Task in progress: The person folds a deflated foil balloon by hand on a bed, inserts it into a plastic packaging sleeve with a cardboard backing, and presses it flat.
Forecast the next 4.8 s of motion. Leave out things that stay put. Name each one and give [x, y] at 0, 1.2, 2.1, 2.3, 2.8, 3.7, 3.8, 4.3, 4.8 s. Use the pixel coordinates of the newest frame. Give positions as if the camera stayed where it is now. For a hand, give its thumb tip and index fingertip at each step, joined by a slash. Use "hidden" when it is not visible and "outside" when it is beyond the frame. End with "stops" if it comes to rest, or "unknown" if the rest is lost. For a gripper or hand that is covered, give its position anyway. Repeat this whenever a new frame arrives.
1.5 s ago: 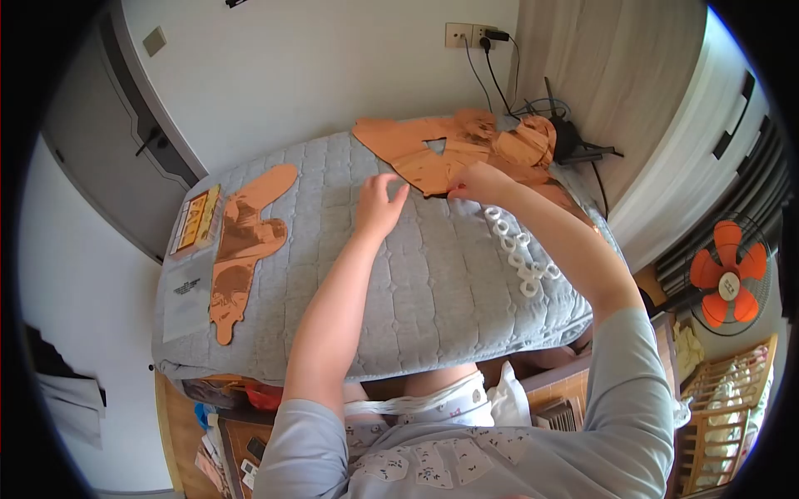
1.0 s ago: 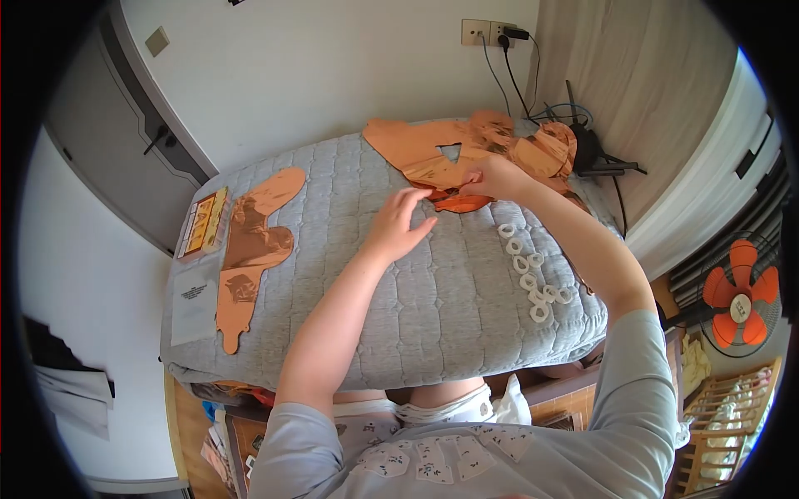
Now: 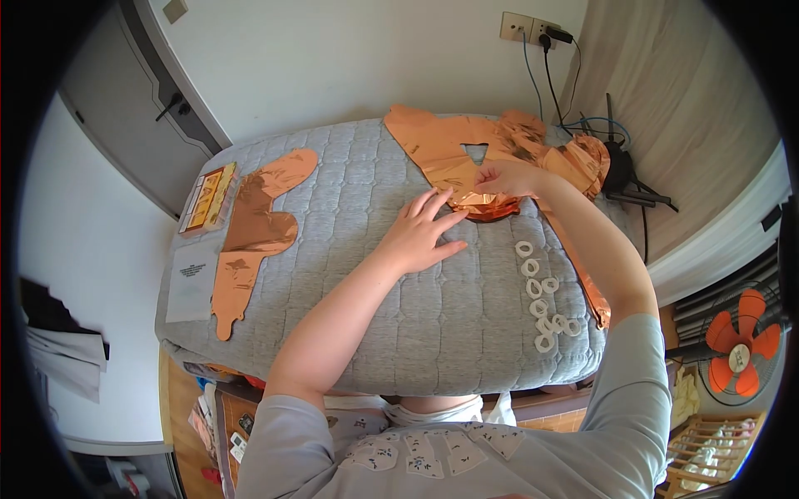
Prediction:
copper foil letter A balloon: [456, 156] [504, 80] [550, 257] [552, 450] [530, 480] [347, 297] [350, 293] [330, 291] [320, 295]
left hand: [461, 247]/[464, 211] [461, 247]/[463, 209] [481, 269]/[409, 202] [476, 340]/[426, 282] [406, 447]/[421, 392] [288, 295]/[285, 265] [280, 280]/[275, 254] [203, 334]/[188, 319] [234, 347]/[209, 327]
right hand: [476, 193]/[479, 194] [578, 59]/[582, 58] [617, 414]/[641, 455] outside [652, 488]/[683, 476] [393, 339]/[412, 298] [398, 331]/[418, 286] [353, 325]/[357, 287] [220, 347]/[220, 334]

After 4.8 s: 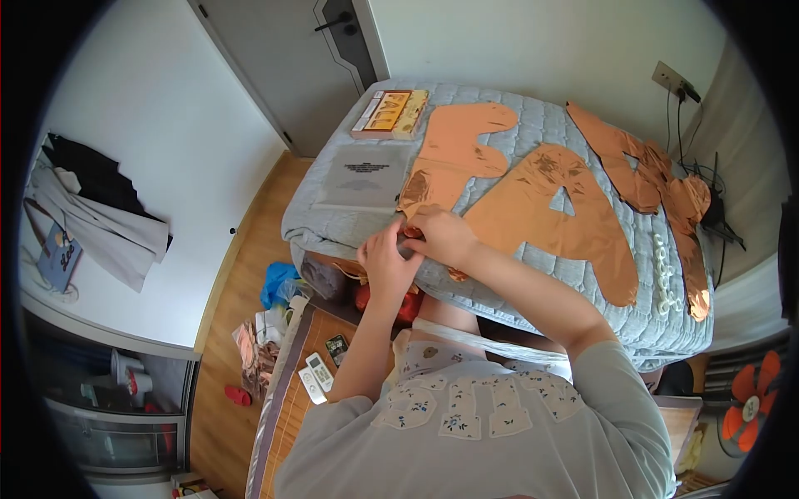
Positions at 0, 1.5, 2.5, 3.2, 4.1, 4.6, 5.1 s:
copper foil letter F balloon: [449, 156] [599, 117] [567, 212] [563, 219] [570, 216] stops
left hand: [421, 248]/[400, 221] [403, 226]/[369, 198] [216, 447]/[183, 421] [395, 404]/[413, 382] [674, 349]/[685, 338] [682, 347]/[692, 321] [680, 349]/[692, 322]
right hand: [410, 243]/[411, 231] [618, 176]/[613, 168] [554, 299]/[547, 282] [577, 307]/[574, 285] [698, 314]/[699, 307] [699, 303]/[699, 302] [699, 298]/[697, 297]

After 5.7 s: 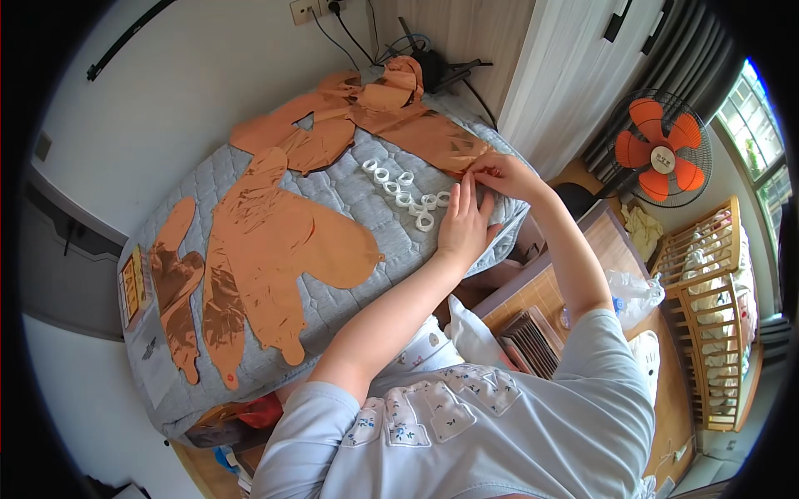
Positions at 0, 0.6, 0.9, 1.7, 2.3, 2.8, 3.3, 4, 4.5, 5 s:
right hand: [479, 175]/[472, 170] [473, 173]/[471, 171] [472, 170]/[472, 171] [471, 169]/[471, 169] [478, 168]/[473, 149] [480, 180]/[476, 166] [477, 166]/[477, 156] [472, 165]/[469, 158] [485, 170]/[473, 150] [476, 132]/[473, 124]

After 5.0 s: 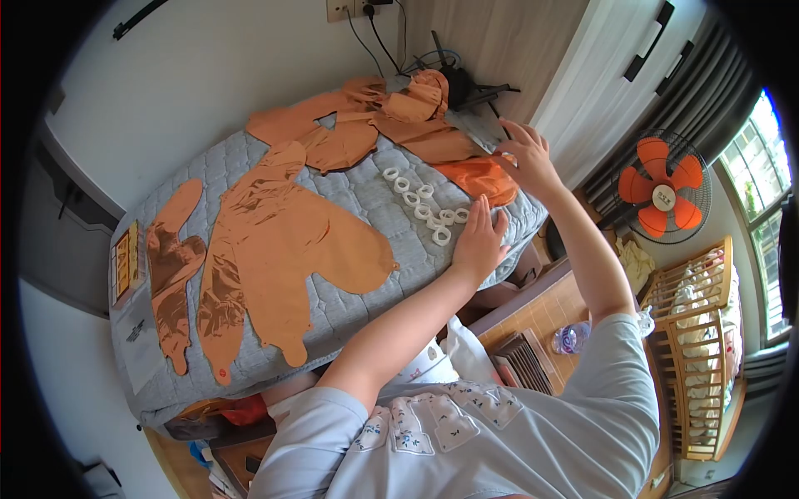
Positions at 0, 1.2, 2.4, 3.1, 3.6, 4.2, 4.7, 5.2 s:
copper foil letter L balloon: [427, 135] [573, 32] [254, 123] [256, 229] [267, 234] [267, 231] [265, 237] [269, 238]
left hand: [506, 247]/[499, 210] [527, 220]/[518, 161] [218, 128]/[221, 124] [248, 237]/[237, 216] [256, 256]/[237, 220] [254, 254]/[237, 216] [242, 237]/[227, 206] [252, 275]/[236, 220]
right hand: [500, 155]/[498, 147] outside [275, 77]/[242, 62] [269, 334]/[263, 322] [302, 222]/[301, 214] [313, 228]/[305, 215] stops

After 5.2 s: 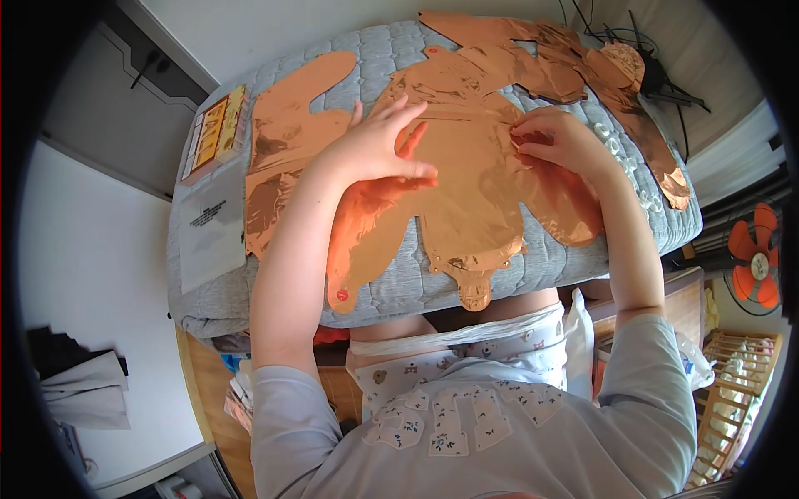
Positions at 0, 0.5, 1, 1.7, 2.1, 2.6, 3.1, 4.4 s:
copper foil letter A balloon: [390, 202] [390, 202] [390, 202] [390, 202] [390, 202] [390, 202] [390, 202] [405, 192]
left hand: [432, 178]/[418, 104] [428, 177]/[422, 97] [433, 159]/[417, 101] [441, 165]/[423, 103] stops
right hand: [527, 149]/[519, 134] [528, 149]/[519, 132] [529, 151]/[522, 133] [532, 149]/[525, 133] [532, 148]/[523, 132] [527, 138]/[523, 133] [515, 69]/[523, 68] [432, 45]/[444, 42]

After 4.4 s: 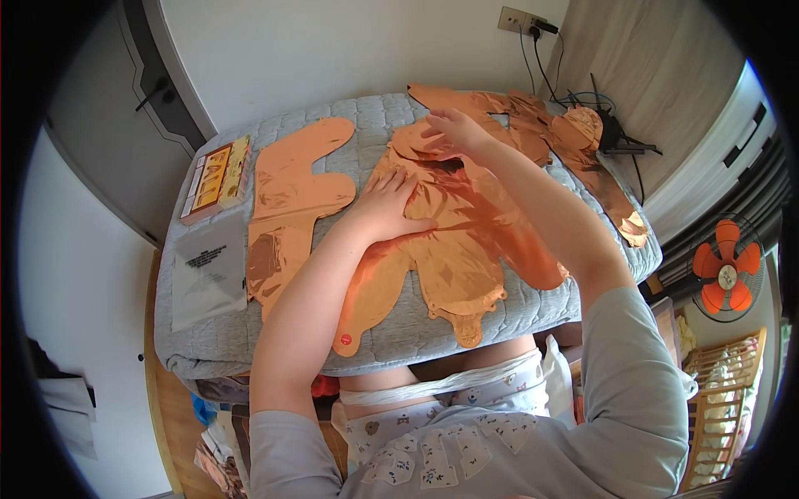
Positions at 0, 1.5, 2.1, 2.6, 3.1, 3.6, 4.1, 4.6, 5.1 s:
right hand: [425, 121]/[433, 117] [452, 196]/[457, 165] [437, 202]/[446, 158] [437, 193]/[454, 153] [466, 197]/[463, 152] [455, 197]/[452, 171] [453, 189]/[452, 161] [437, 194]/[447, 156] [434, 198]/[448, 157]

